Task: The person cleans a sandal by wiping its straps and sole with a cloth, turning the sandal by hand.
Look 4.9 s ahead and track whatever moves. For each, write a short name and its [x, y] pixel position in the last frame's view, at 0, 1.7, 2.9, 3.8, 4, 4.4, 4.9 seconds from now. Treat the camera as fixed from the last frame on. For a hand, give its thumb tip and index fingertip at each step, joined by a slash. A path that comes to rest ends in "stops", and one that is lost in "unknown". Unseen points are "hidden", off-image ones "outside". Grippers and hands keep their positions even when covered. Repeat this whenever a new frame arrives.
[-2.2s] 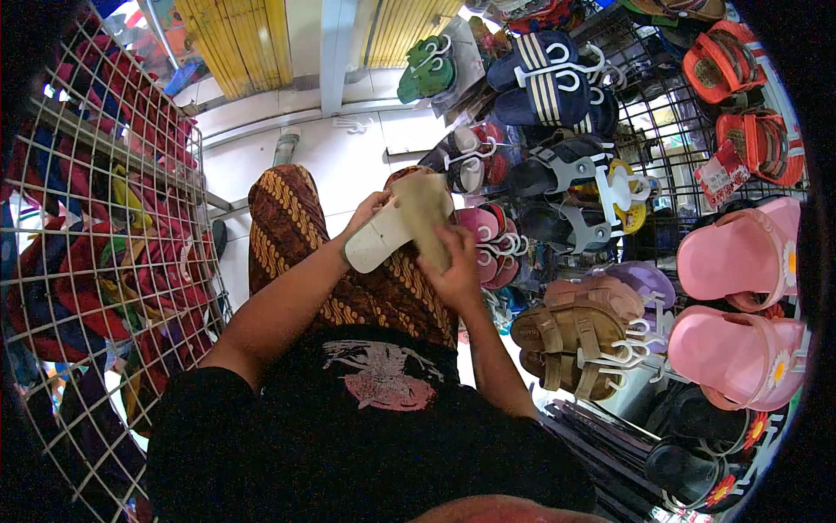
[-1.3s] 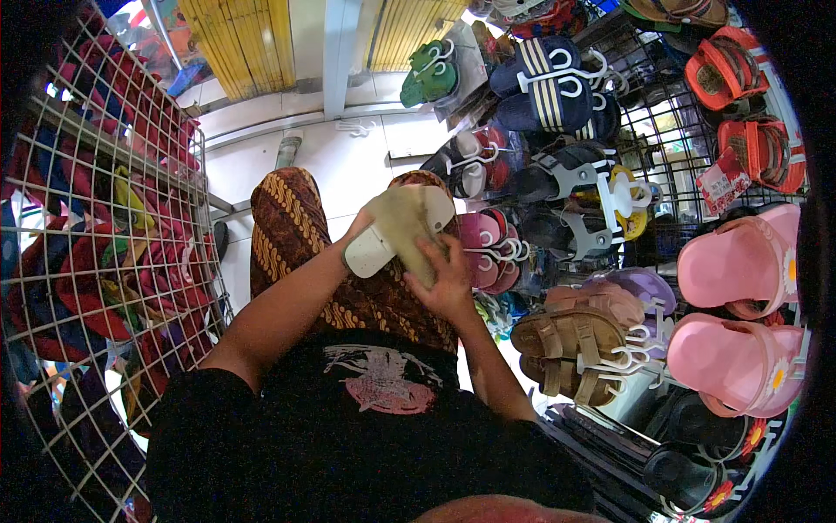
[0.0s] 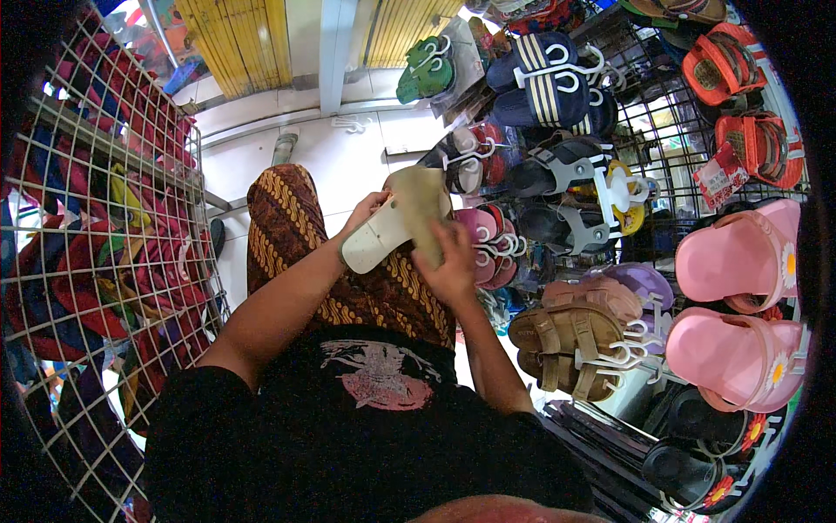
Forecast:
green and white sandal: [387, 231] [383, 233] [405, 292] [398, 281] [391, 271] [350, 232] [322, 178]
folded yellowish cloth: [421, 209] [406, 206] [463, 247] [464, 263] [440, 247] [385, 213] [369, 258]
left hand: [384, 189]/[409, 198] [384, 194]/[408, 201] [410, 301]/[417, 270] [391, 262]/[381, 254] [390, 245]/[396, 248] [318, 187]/[362, 192] [279, 158]/[341, 152]
right hand: [424, 252]/[442, 220] [404, 251]/[418, 216] [440, 301]/[463, 265] [435, 298]/[469, 275] [415, 294]/[451, 255] [379, 273]/[395, 217] [409, 318]/[391, 265]

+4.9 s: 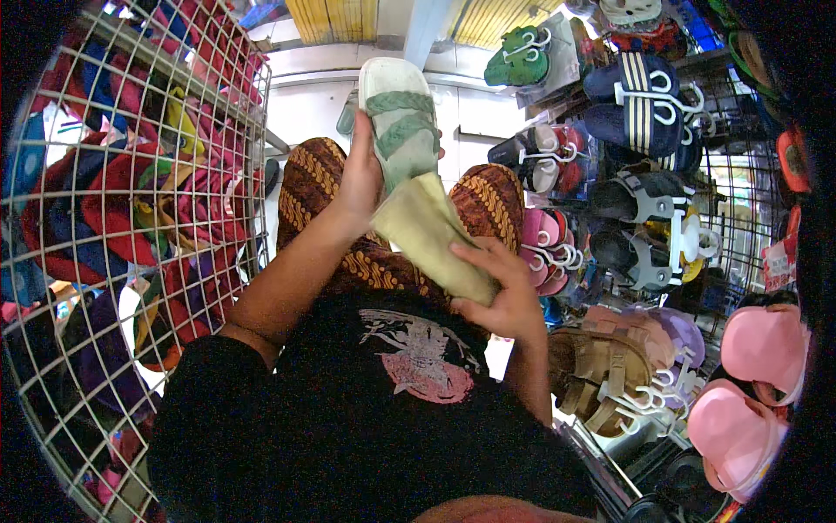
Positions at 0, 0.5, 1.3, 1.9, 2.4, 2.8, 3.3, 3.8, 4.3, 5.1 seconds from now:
green and white sandal: [401, 141] [402, 144] [384, 142] [395, 143] [413, 162] [446, 220] [451, 263] [466, 253] [460, 260] [498, 253]
folded yellowish cloth: [431, 235] [440, 210] [432, 223] [425, 225] [452, 217] [525, 232] [478, 234] [508, 232] [492, 243] [509, 252]
left hand: [359, 110]/[426, 120] [341, 114]/[417, 110] [325, 111]/[403, 107] [337, 105]/[407, 106] [364, 124]/[430, 128] [449, 225]/[458, 200] [449, 286]/[484, 240] [426, 316]/[453, 243] [453, 278]/[466, 244] [488, 268]/[482, 240]
right hand: [456, 306]/[452, 248] [444, 277]/[458, 224] [444, 286]/[451, 237] [437, 288]/[441, 238] [443, 286]/[457, 235] [494, 278]/[529, 240] [478, 286]/[498, 246] [487, 278]/[517, 240] [459, 309]/[501, 262] [490, 308]/[514, 268]

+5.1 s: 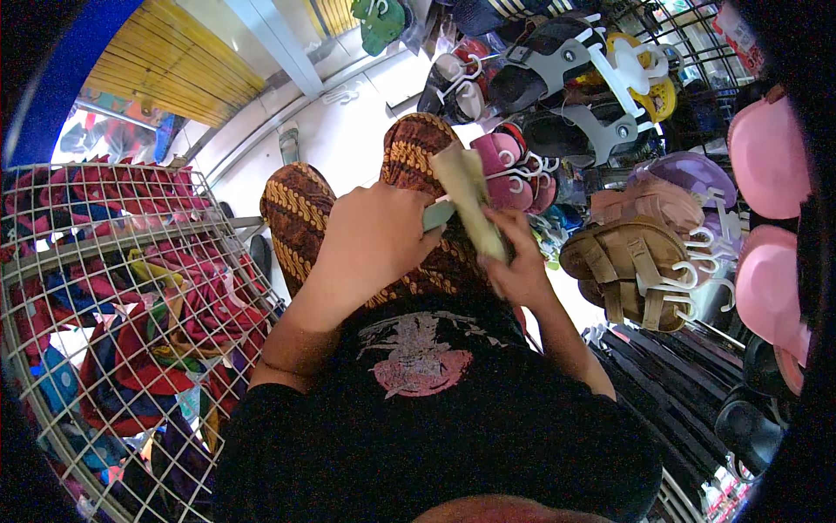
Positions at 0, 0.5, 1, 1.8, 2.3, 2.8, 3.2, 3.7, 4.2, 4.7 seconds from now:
green and white sandal: [440, 214] [456, 213] [429, 217] [427, 220] [446, 184] [435, 191] [431, 193] [439, 191] [437, 179] [411, 195]
folded yellowish cloth: [469, 199] [483, 199] [454, 202] [453, 213] [512, 190] [475, 168] [461, 163] [474, 165] [481, 155] [464, 190]
left hand: [438, 236]/[420, 212] [438, 236]/[429, 217] [428, 232]/[417, 213] [428, 236]/[420, 211] [401, 225]/[434, 197] [434, 218]/[399, 172] [431, 224]/[405, 179] [435, 228]/[410, 180] [422, 217]/[396, 176] [400, 224]/[425, 216]
right hand: [483, 261]/[483, 211] [488, 238]/[497, 204] [464, 264]/[470, 211] [463, 274]/[469, 217] [497, 222]/[515, 190] [478, 215]/[491, 173] [471, 210]/[476, 173] [478, 212]/[484, 173] [483, 195]/[497, 158] [504, 207]/[453, 195]

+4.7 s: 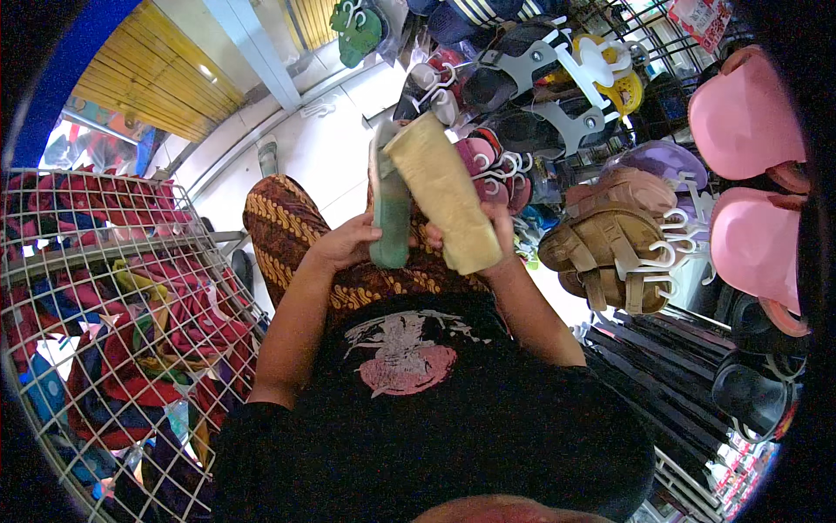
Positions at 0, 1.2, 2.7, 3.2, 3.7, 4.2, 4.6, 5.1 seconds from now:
green and white sandal: [391, 199] [350, 181] [339, 189] [221, 137] [234, 138] [231, 142] [233, 139] [239, 136]
folded yellowish cloth: [441, 191] [398, 213] [385, 214] [263, 145] [255, 147] [248, 141] [252, 137] [261, 136]
left hand: [380, 227]/[405, 220] [390, 244]/[393, 206] [394, 237]/[365, 191] [216, 141]/[249, 118] [217, 143]/[248, 127] [211, 151]/[237, 132] [214, 149]/[239, 129] [222, 144]/[246, 129]
right hand: [481, 204]/[432, 196] [405, 262]/[397, 208] [399, 248]/[389, 199] [282, 173]/[253, 124] [253, 152]/[245, 135] [248, 147]/[246, 131] [253, 141]/[249, 123] [252, 138]/[257, 120]

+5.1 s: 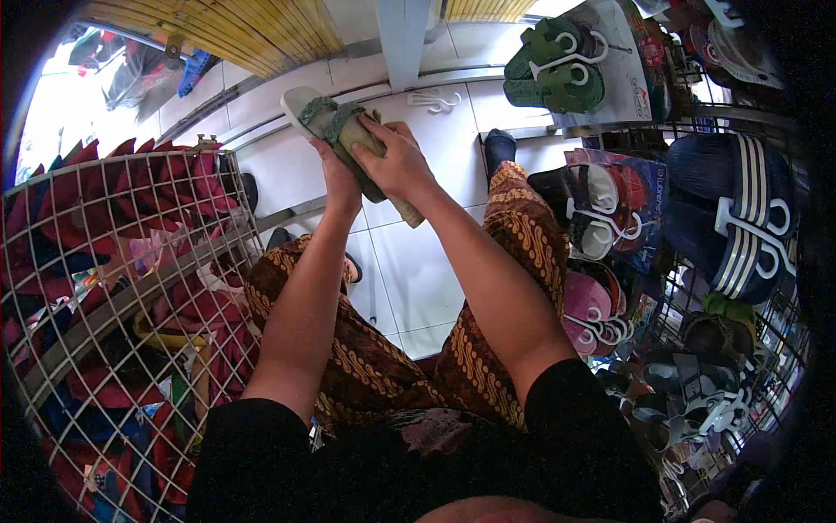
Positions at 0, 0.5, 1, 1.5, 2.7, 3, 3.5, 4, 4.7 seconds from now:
green and white sandal: [333, 131] [330, 133] [322, 129] [331, 127] [332, 122] [325, 125] [335, 122] [324, 125] [360, 129]
folded yellowish cloth: [367, 149] [357, 143] [353, 145] [362, 147] [371, 152] [367, 153] [373, 153] [381, 178] [432, 99]
left hand: [306, 139]/[344, 119] [305, 135]/[340, 116] [300, 130]/[338, 113] [306, 129]/[347, 118] [311, 123]/[353, 118] [309, 124]/[351, 123] [316, 125]/[356, 125] [307, 128]/[345, 133] [362, 120]/[375, 117]
right hand: [354, 151]/[366, 118] [354, 170]/[360, 132] [361, 169]/[366, 137] [362, 172]/[370, 141] [365, 160]/[376, 145] [367, 164]/[376, 147] [369, 162]/[380, 143] [377, 178]/[383, 160] [431, 95]/[458, 79]

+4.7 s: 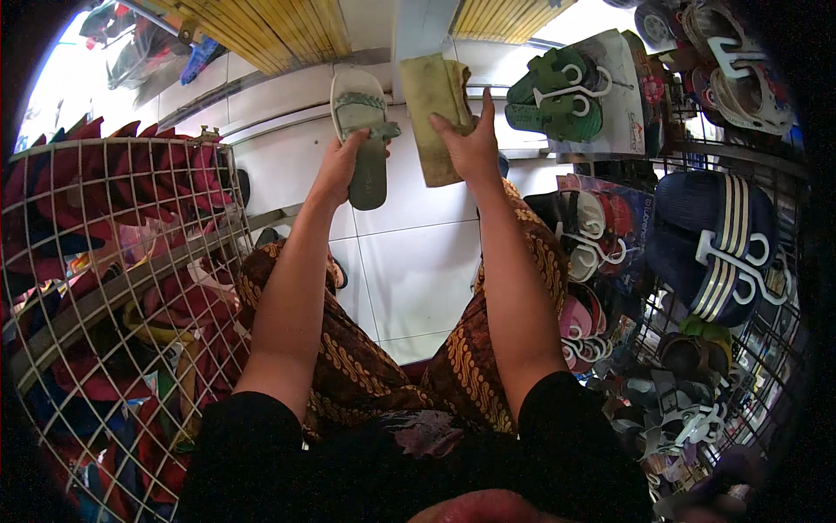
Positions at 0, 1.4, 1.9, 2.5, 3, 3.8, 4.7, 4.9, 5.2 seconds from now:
green and white sandal: [362, 137] [383, 137] [380, 141] [381, 134] [382, 147] [446, 297] [469, 407] stops
folded yellowish cloth: [435, 115] [416, 129] [406, 128] [418, 126] [430, 132] [524, 368] [531, 427] [532, 423] [531, 420]
left hand: [364, 129]/[377, 127] [396, 145]/[392, 131] [393, 144]/[391, 131] [393, 143]/[388, 126] [384, 143]/[392, 144] [452, 301]/[461, 282] [483, 424]/[475, 395] [482, 425]/[471, 387] [482, 424]/[470, 395]
right hand: [436, 111]/[462, 97] [438, 144]/[436, 117] [424, 142]/[424, 114] [429, 139]/[434, 114] [440, 140]/[447, 124] [535, 398]/[549, 381] [530, 428]/[568, 409] [517, 433]/[534, 414] [522, 426]/[543, 409]

